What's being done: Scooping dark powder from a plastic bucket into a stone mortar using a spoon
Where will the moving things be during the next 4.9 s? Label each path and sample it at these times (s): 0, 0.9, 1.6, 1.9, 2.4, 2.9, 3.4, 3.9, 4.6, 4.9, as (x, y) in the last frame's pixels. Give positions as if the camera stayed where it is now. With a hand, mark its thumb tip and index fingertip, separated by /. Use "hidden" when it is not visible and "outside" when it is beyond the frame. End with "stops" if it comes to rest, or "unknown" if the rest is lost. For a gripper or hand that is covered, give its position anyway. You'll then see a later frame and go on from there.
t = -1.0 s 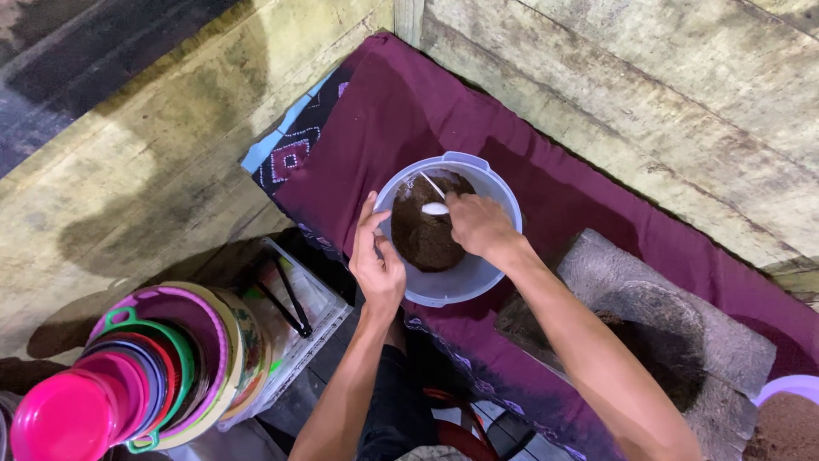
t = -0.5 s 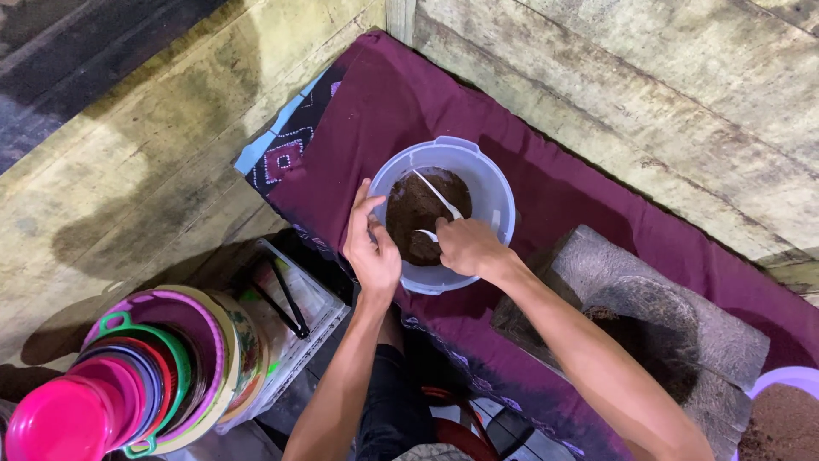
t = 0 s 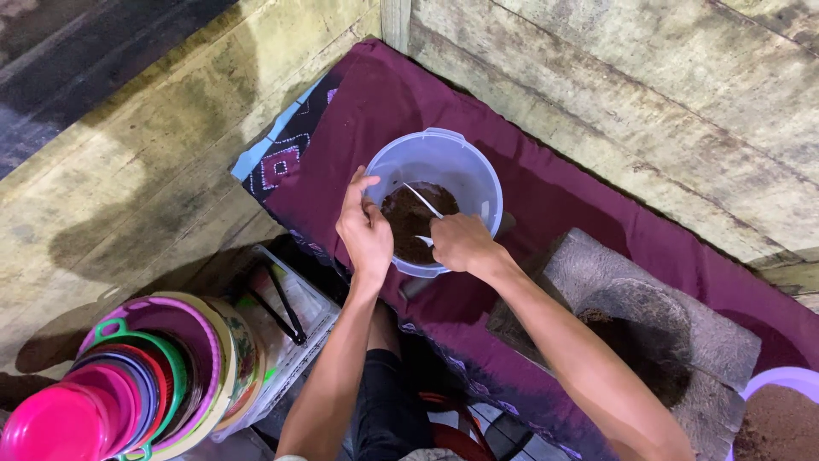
white plastic spoon: (429, 241) (430, 222) (447, 185) (460, 178) (510, 191) (680, 302) (649, 326) (654, 339) (649, 333) (644, 333)
left hand: (366, 206)/(377, 180) (372, 169)/(374, 150) (377, 142)/(386, 134) (386, 137)/(403, 133) (429, 150)/(463, 143) (605, 222)/(621, 221) (655, 297)/(662, 293) stops
right hand: (433, 247)/(440, 239) (440, 224)/(435, 227) (462, 183)/(455, 180) (479, 175)/(469, 178) (528, 184)/(514, 192) (701, 299)/(676, 296) (657, 346)/(654, 329) (665, 351)/(659, 345) (659, 342)/(655, 337) (651, 341)/(648, 332)

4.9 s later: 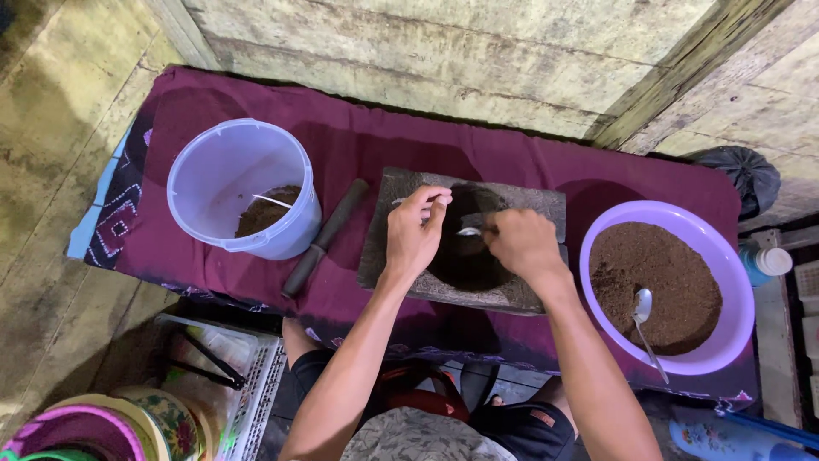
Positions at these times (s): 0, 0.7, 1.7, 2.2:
left hand: (441, 200)/(449, 193) (443, 200)/(451, 195) (439, 201)/(448, 194) (303, 265)/(306, 254)
right hand: (488, 236)/(487, 230) (494, 226)/(497, 223) (493, 213)/(499, 210) (369, 230)/(363, 226)

